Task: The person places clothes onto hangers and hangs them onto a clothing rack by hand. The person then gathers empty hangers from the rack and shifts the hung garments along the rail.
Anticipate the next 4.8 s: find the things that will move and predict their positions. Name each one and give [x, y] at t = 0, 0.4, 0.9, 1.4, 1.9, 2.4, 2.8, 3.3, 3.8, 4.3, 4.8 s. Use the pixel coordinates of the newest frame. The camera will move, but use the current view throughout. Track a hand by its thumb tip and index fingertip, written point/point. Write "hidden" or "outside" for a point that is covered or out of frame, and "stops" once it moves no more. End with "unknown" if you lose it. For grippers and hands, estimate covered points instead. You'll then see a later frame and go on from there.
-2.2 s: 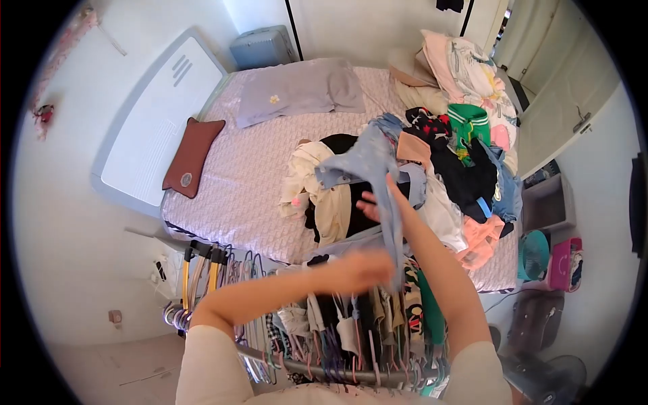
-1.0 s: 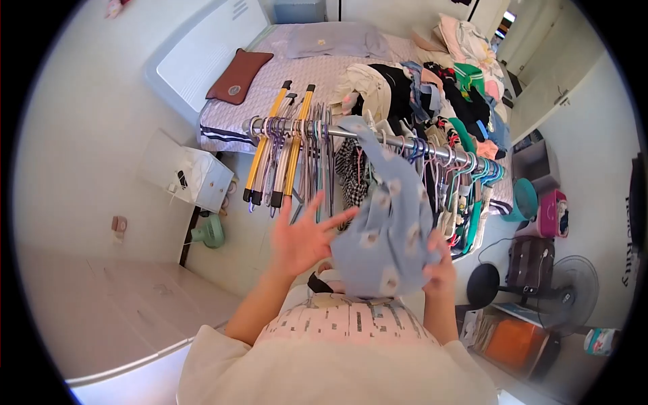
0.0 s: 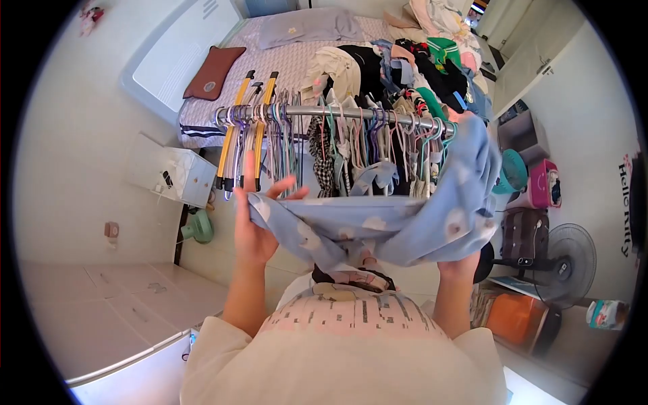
light blue patterned garment: [380, 225] [379, 223] [366, 196] [353, 234] [323, 269] [284, 251] [270, 250] [271, 243] [293, 235] [299, 224] [315, 214]
thin grey hanger: hidden hidden hidden hidden hidden hidden [288, 153] [293, 155] [332, 189] [386, 248] [395, 244]
left hand: [253, 192]/[258, 170] [281, 212]/[286, 184] [366, 192]/[378, 158] [316, 239]/[302, 217] [327, 260]/[330, 247] [227, 254]/[218, 240] [242, 256]/[241, 242] [258, 247]/[259, 233] [278, 236]/[280, 226] [294, 209]/[289, 203] [305, 197]/[307, 187]
right hand: [461, 222]/[450, 201] [510, 247]/[511, 218] [332, 248]/[390, 211] [385, 220]/[384, 227] [326, 274]/[336, 272] [352, 252]/[342, 231] [297, 184]/[302, 174] [294, 174]/[295, 175] [340, 218]/[334, 220] [462, 291]/[448, 296] [452, 300]/[440, 303]

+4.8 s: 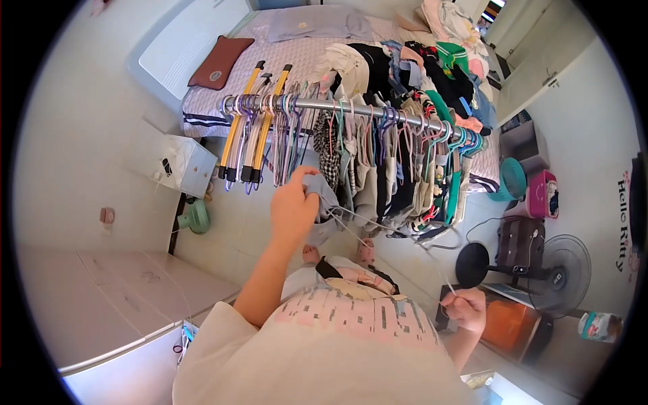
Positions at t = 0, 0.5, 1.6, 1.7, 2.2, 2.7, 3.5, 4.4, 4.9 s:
light blue patterned garment: [322, 208] [334, 217] [358, 231] [359, 236] [330, 229] [348, 228] [371, 233] [310, 203] [309, 154]
thin grey hanger: [400, 243] [412, 253] [384, 274] [377, 279] [304, 220] [332, 221] [411, 236] [315, 162] [315, 129]
left hand: [313, 190]/[315, 180] [320, 196]/[328, 180] [358, 252]/[364, 246] [352, 257]/[359, 255] [277, 222]/[280, 214] [312, 215]/[318, 213] [309, 181]/[319, 165] [299, 146]/[303, 132] [317, 152]/[312, 146]
right hand: [455, 301]/[443, 303] [475, 312]/[461, 315] [437, 242]/[412, 241] [385, 222]/[380, 206] [406, 235]/[398, 216] [407, 239]/[405, 218] [462, 270]/[465, 264] [321, 198]/[317, 195] [320, 134]/[320, 129]

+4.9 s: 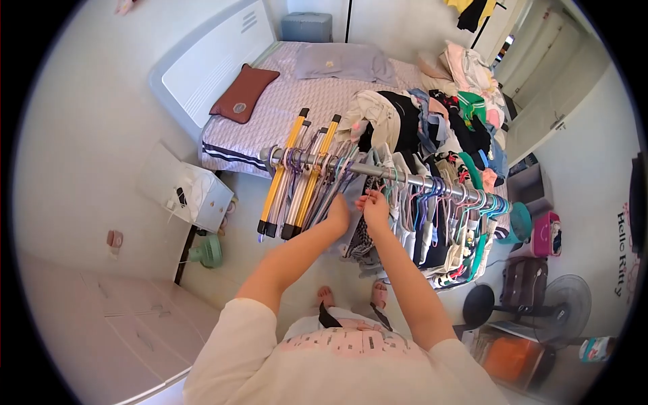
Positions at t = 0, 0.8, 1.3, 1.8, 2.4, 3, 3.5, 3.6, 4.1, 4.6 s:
cream cherry-print shorts: [371, 117] [371, 117] [374, 118] [422, 97] [394, 234] [436, 282] [449, 281] [443, 283] [391, 268] [383, 287]
left hand: [355, 210]/[349, 202] [407, 122]/[402, 114] [384, 127]/[375, 123] [446, 131]/[447, 130] [381, 224]/[397, 209] [411, 301]/[412, 273] [398, 244]/[380, 223] [381, 238]/[358, 217] [399, 286]/[398, 267] [330, 315]/[314, 310]
right hand: [366, 196]/[365, 191] [436, 137]/[434, 130] [401, 135]/[402, 135] [436, 91]/[422, 84] [404, 296]/[399, 284] [478, 270]/[460, 256] [489, 322]/[476, 283] [493, 327]/[483, 296] [433, 287]/[432, 258] [459, 277]/[443, 263]

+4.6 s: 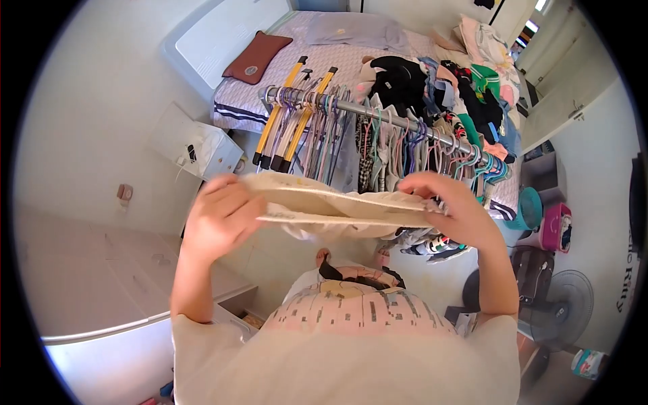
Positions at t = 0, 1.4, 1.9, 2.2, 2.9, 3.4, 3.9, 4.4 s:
cream cherry-print shorts: [336, 209] [300, 201] [283, 209] [275, 209] [285, 258] [299, 254] [320, 241] [368, 243]
purple hanger: hidden hidden hidden hidden [334, 146] [334, 157] [361, 175] [393, 219]
left hand: [275, 227]/[259, 217] [206, 180]/[199, 182] [218, 202]/[215, 193] [187, 207]/[179, 200] [273, 264]/[266, 262] [284, 262]/[276, 264] [307, 253]/[301, 255] [374, 254]/[373, 237]
right hand: [427, 214]/[404, 190] [408, 149]/[416, 141] [403, 147]/[397, 150] [386, 164]/[385, 153] [325, 162]/[333, 157] [327, 173]/[328, 181] [359, 192]/[358, 192] [453, 285]/[442, 276]

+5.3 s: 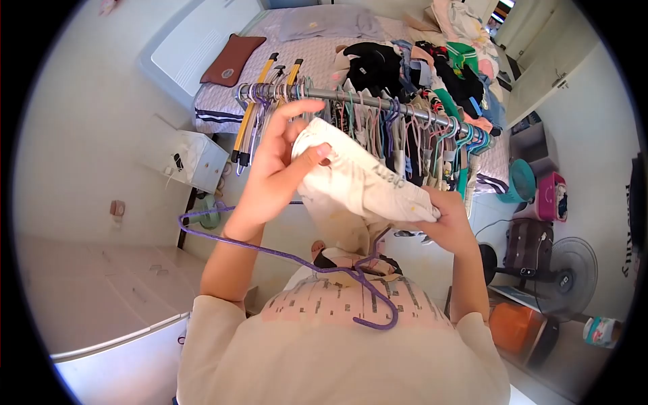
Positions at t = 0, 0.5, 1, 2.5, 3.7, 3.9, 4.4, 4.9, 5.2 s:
cream cherry-print shorts: [354, 187] [380, 152] [335, 222] [350, 215] [353, 192] [350, 187] [368, 197] [354, 200] [368, 200]
purple hanger: [304, 258] [320, 258] [311, 266] [378, 166] [394, 104] [395, 113] [378, 136] [341, 148] [339, 180]
left hand: [334, 157]/[328, 115] [358, 257]/[368, 225] [321, 232]/[330, 209] [303, 210]/[296, 190] [231, 149]/[226, 151] [278, 150]/[264, 128] [296, 203]/[299, 198] [287, 222]/[289, 217] [274, 225]/[278, 217]
right hand: [406, 224]/[404, 202] [400, 109]/[416, 70] [370, 256]/[363, 241] [427, 192]/[430, 181] [470, 146]/[473, 134] [460, 141]/[463, 131] [452, 176]/[458, 173] [404, 192]/[405, 188] [448, 174]/[447, 174]

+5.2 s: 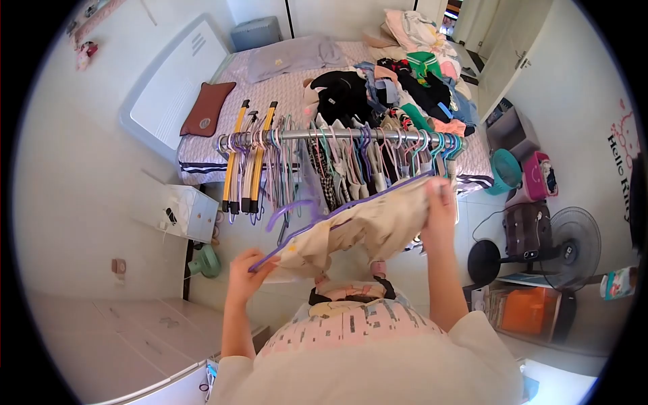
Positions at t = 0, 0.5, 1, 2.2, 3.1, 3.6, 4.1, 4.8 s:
cream cherry-print shorts: [354, 229] [339, 230] [356, 225] [330, 234] [303, 248] [250, 206] [253, 207] [244, 208]
purple hanger: [324, 216] [308, 214] [327, 196] [294, 221] [254, 197] [226, 125] [227, 117] [245, 106]
left hand: [273, 266]/[275, 258] [254, 266]/[257, 260] [275, 271]/[279, 258] [243, 263]/[247, 254] [274, 209]/[265, 207] [314, 230]/[306, 218] [337, 242]/[330, 237] [289, 232]/[290, 214]
right hand: [424, 188]/[423, 188] [412, 190]/[405, 191] [409, 194]/[404, 170] [424, 180]/[426, 158] [352, 230]/[348, 227] [323, 206]/[310, 201] [309, 193]/[296, 185] [324, 193]/[310, 180]

